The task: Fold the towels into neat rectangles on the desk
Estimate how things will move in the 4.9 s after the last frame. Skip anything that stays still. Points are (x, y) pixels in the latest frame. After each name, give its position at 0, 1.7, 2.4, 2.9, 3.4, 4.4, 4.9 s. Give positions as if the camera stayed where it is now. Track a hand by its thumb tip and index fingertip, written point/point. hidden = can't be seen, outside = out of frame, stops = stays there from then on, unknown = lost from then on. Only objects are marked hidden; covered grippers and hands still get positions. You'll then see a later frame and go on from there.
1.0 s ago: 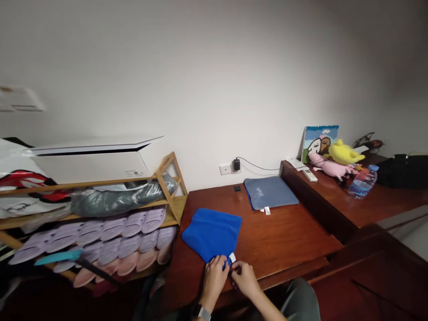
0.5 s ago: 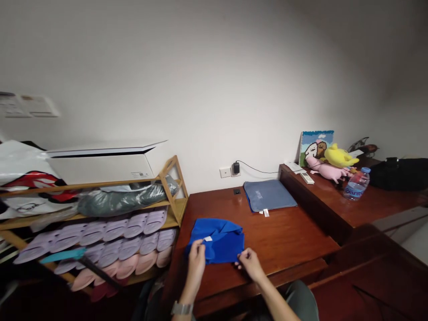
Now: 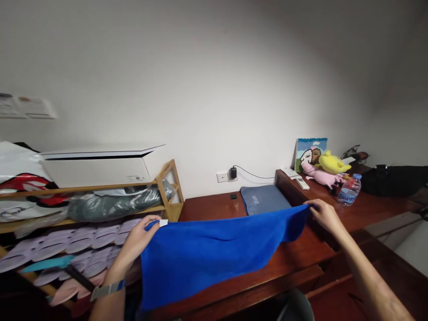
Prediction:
bright blue towel: (217, 252) (236, 260) (238, 262) stops
left hand: (160, 218)/(159, 219) (171, 284)/(178, 278) (195, 254)/(194, 242) (200, 245)/(198, 234) (197, 244)/(197, 234) (192, 247)/(189, 236) (193, 245)/(190, 236)
right hand: (308, 207)/(303, 205) (304, 256)/(301, 257) (267, 239)/(265, 230) (277, 225)/(276, 219) (286, 221)/(285, 223) (247, 232)/(246, 223) (276, 223)/(277, 217)

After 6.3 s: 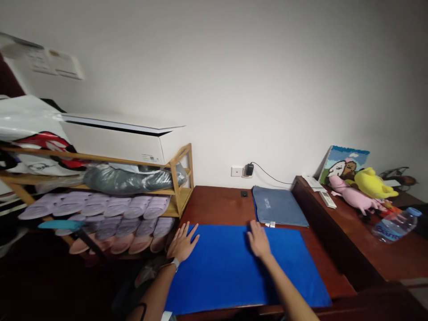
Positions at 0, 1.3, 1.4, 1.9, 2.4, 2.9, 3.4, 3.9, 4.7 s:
left hand: (198, 235)/(196, 225) (213, 240)/(213, 229) (201, 241)/(200, 229) (216, 255)/(218, 242) (194, 272)/(195, 254) (237, 268)/(239, 251) unknown
right hand: (250, 233)/(252, 223) (245, 239)/(246, 227) (265, 238)/(267, 228) (257, 252)/(258, 239) (283, 260)/(285, 247) (243, 264)/(244, 247) (291, 245)/(292, 236) (282, 236)/(282, 227) (274, 237)/(275, 228)

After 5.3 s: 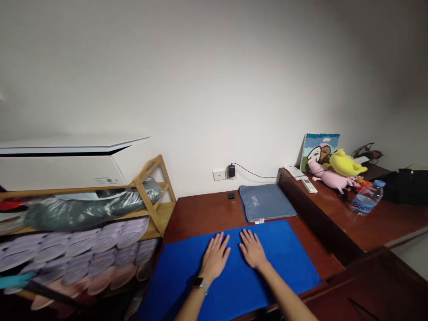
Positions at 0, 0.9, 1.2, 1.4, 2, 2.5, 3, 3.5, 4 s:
left hand: (225, 248)/(225, 235) (227, 264)/(228, 249) unknown
right hand: (243, 241)/(243, 230) (249, 257)/(248, 242) (292, 245)/(292, 235) (267, 240)/(268, 230) (283, 230)/(283, 223) (240, 253)/(239, 240) (275, 238)/(276, 228) (271, 233)/(272, 224) (275, 231)/(277, 221)

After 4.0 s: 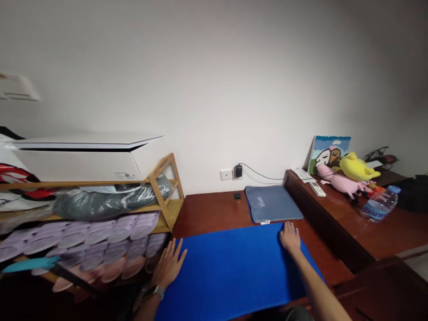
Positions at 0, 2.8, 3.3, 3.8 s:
bright blue towel: (237, 268) (196, 285) (200, 282) (202, 286)
right hand: (280, 232)/(282, 223) (171, 238)/(169, 240) (174, 247)/(169, 249) (194, 228)/(194, 229)

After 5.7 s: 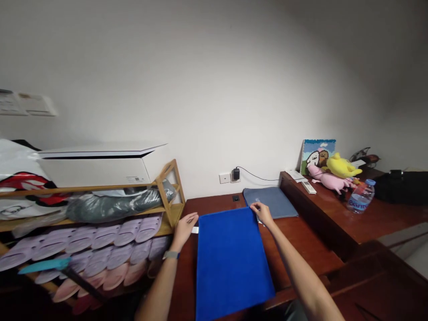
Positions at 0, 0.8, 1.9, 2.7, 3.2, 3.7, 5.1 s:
bright blue towel: (231, 259) (220, 264) (225, 268) (225, 266) (225, 268) (225, 267) (225, 271)
left hand: (197, 216)/(197, 217) (208, 273)/(206, 261) (225, 248)/(225, 237) (241, 240)/(241, 231) (200, 248)/(197, 239) (236, 239)/(235, 229) (201, 247)/(198, 238)
right hand: (252, 204)/(252, 208) (233, 251)/(230, 238) (242, 236)/(245, 225) stops

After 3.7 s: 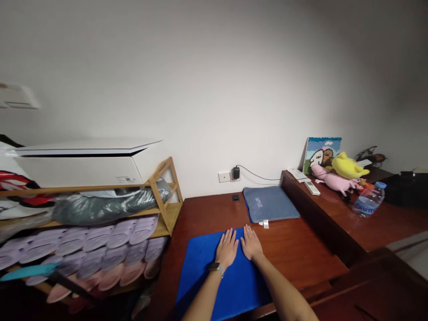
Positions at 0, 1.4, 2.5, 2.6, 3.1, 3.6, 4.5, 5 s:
left hand: (234, 241)/(234, 230) (199, 248)/(195, 239) (196, 254)/(193, 244) (197, 254)/(194, 243) (228, 253)/(228, 240) (199, 269)/(196, 254) (215, 268)/(213, 254) (198, 274)/(193, 258)
right hand: (242, 238)/(244, 227) (241, 239)/(244, 228) (241, 239)/(244, 229) (242, 240)/(244, 229) (243, 251)/(245, 238) (243, 251)/(245, 238) (243, 258)/(244, 244) (244, 265)/(247, 250)

